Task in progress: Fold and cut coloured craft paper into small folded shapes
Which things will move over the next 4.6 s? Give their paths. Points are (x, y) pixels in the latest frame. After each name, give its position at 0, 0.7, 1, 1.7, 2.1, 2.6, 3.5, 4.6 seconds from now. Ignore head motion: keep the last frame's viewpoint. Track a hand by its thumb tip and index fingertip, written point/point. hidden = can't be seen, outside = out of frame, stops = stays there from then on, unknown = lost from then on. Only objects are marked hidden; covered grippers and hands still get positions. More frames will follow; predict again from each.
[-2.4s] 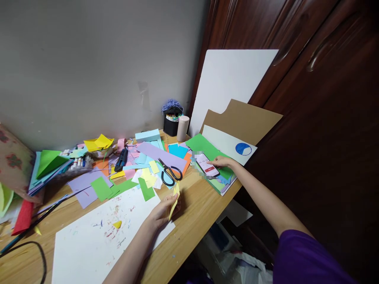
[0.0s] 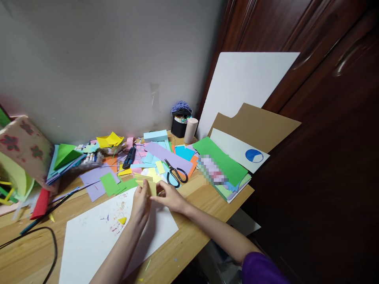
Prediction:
pale yellow folded paper triangle: (148, 185) (135, 199) (133, 201) (129, 201) (130, 202) (116, 205) (84, 224) (84, 224)
black-handled scissors: (174, 174) (174, 174) (174, 174) (174, 174) (174, 174) (174, 174) (177, 175) (182, 149)
long lavender paper strip: (169, 157) (169, 157) (169, 157) (169, 157) (169, 157) (169, 157) (159, 155) (167, 162)
pile of green, yellow and blue paper scraps: (148, 172) (148, 172) (148, 172) (148, 172) (148, 172) (148, 172) (150, 179) (154, 179)
left hand: (148, 179)/(152, 181) (134, 205)/(135, 201) (134, 207)/(137, 205) (127, 205)/(131, 205) (131, 207)/(133, 215) (116, 209)/(118, 214) (129, 187)/(119, 179) (158, 195)/(159, 182)
right hand: (151, 200)/(153, 192) (140, 203)/(142, 197) (138, 207)/(135, 196) (140, 200)/(139, 204) (133, 205)/(140, 206) (138, 196)/(139, 203) (166, 167)/(167, 157) (181, 149)/(182, 146)

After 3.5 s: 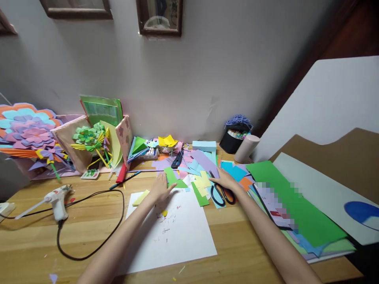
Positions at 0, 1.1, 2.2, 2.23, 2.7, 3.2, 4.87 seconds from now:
pale yellow folded paper triangle: (141, 199) (141, 199) (141, 199) (146, 199) (142, 199) (147, 186) (163, 140)
black-handled scissors: (220, 190) (231, 164) stops
long lavender paper strip: (205, 163) (212, 173) stops
left hand: (176, 183)/(168, 173) (201, 202)/(203, 190) (144, 190)/(142, 183) (146, 199)/(142, 189) (143, 208)/(141, 200) (143, 191)/(144, 191) unknown
right hand: (210, 177)/(213, 167) (231, 164)/(233, 161) (169, 193)/(166, 189) (165, 193)/(163, 190) (150, 205)/(149, 194) (152, 193)/(155, 188) (165, 147)/(167, 148)

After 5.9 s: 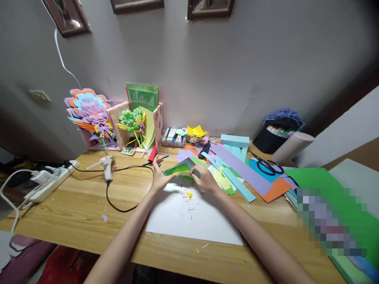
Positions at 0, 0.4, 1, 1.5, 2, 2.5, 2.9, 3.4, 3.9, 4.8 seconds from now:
pale yellow folded paper triangle: (182, 167) (183, 174) hidden hidden hidden (185, 174) (180, 173) (177, 173) (178, 173) (173, 131)
stack of folded coloured paper triangles: (180, 168) (184, 173) (186, 177) (185, 176) (186, 177) (186, 170) (182, 170) (180, 173) (180, 173) (174, 132)
bright blue creased paper square: hidden hidden hidden hidden hidden hidden hidden (192, 177) (194, 176) (198, 167)
left hand: (178, 173)/(165, 157) (180, 181)/(177, 176) (181, 185)/(180, 180) (183, 184)/(183, 178) (178, 180)/(178, 181) (173, 171)/(171, 167) (184, 176)/(184, 176) (181, 176)/(182, 174) unknown
right hand: (193, 173)/(192, 174) (185, 183)/(186, 179) (190, 187)/(196, 171) (189, 187)/(193, 171) (193, 181)/(197, 183) (191, 180)/(193, 173) (186, 180)/(188, 177) (190, 178)/(190, 179) (191, 178)/(194, 179) (204, 170)/(205, 173)

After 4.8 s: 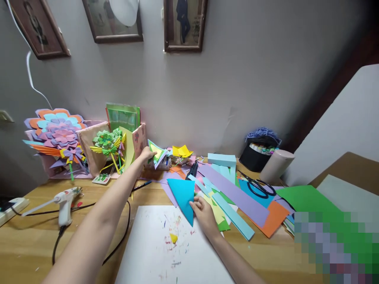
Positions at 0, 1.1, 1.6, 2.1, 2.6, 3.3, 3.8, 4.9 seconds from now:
bright blue creased paper square: (184, 196) (186, 213) (184, 217) (189, 210) (189, 218) (191, 215) (190, 219) (189, 221)
left hand: (158, 155)/(154, 154) (177, 206)/(181, 200) (176, 211)/(179, 203) (182, 220)/(188, 211) (176, 210)/(182, 207) (173, 204)/(183, 205) (182, 213)/(180, 215) (180, 210)/(171, 220)
right hand: (190, 201)/(192, 204) (199, 214)/(210, 221) (205, 233)/(194, 225) (209, 211)/(211, 217) (201, 233)/(198, 219) (200, 220)/(207, 226) (206, 213)/(208, 206) (206, 214)/(208, 216)

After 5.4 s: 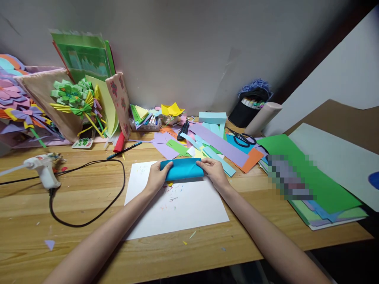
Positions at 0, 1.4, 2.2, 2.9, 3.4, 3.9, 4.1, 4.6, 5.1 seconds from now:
bright blue creased paper square: (182, 170) (183, 177) (185, 179) (186, 181) (185, 181) (185, 177) (187, 179) (187, 181) (186, 175)
left hand: (173, 162)/(171, 167) (181, 164)/(179, 172) (185, 166)/(183, 169) (186, 167)/(182, 173) (186, 168)/(182, 174) (182, 165)/(177, 171) (184, 167)/(179, 172) (184, 168)/(179, 175) (185, 167)/(181, 170)
right hand: (197, 163)/(200, 165) (191, 165)/(191, 169) (193, 164)/(193, 167) (196, 160)/(200, 163) (260, 153)/(278, 157) (193, 167)/(193, 165) (191, 167)/(195, 173) (194, 163)/(196, 169) (191, 167)/(195, 175)

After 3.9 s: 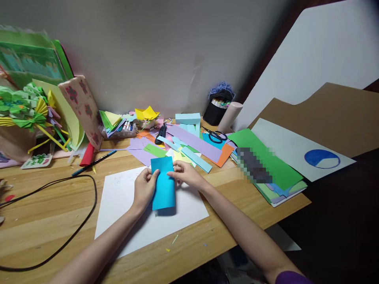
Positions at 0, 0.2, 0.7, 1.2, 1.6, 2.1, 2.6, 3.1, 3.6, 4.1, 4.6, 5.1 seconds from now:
bright blue creased paper square: (163, 183) (165, 185) (165, 186) (165, 180) (163, 178) (151, 180) (159, 181) (166, 193) (161, 190) (163, 164) (162, 161) (165, 163)
left hand: (160, 171)/(156, 178) (161, 172)/(157, 179) (161, 174)/(157, 181) (162, 173)/(160, 175) (163, 173)/(162, 172) (149, 160)/(146, 164) (152, 170)/(145, 174) (160, 175)/(158, 175) (157, 171)/(155, 171) (168, 174)/(167, 177) (163, 173)/(163, 179) (168, 180)/(166, 180)
right hand: (170, 172)/(171, 169) (168, 172)/(174, 177) (171, 167)/(174, 173) (168, 172)/(173, 178) (167, 174)/(174, 179) (161, 181)/(165, 188) (169, 173)/(176, 173) (169, 180)/(175, 187) (167, 187)/(178, 187) (170, 168)/(176, 175) (169, 175)/(174, 181) (168, 181)/(169, 182)

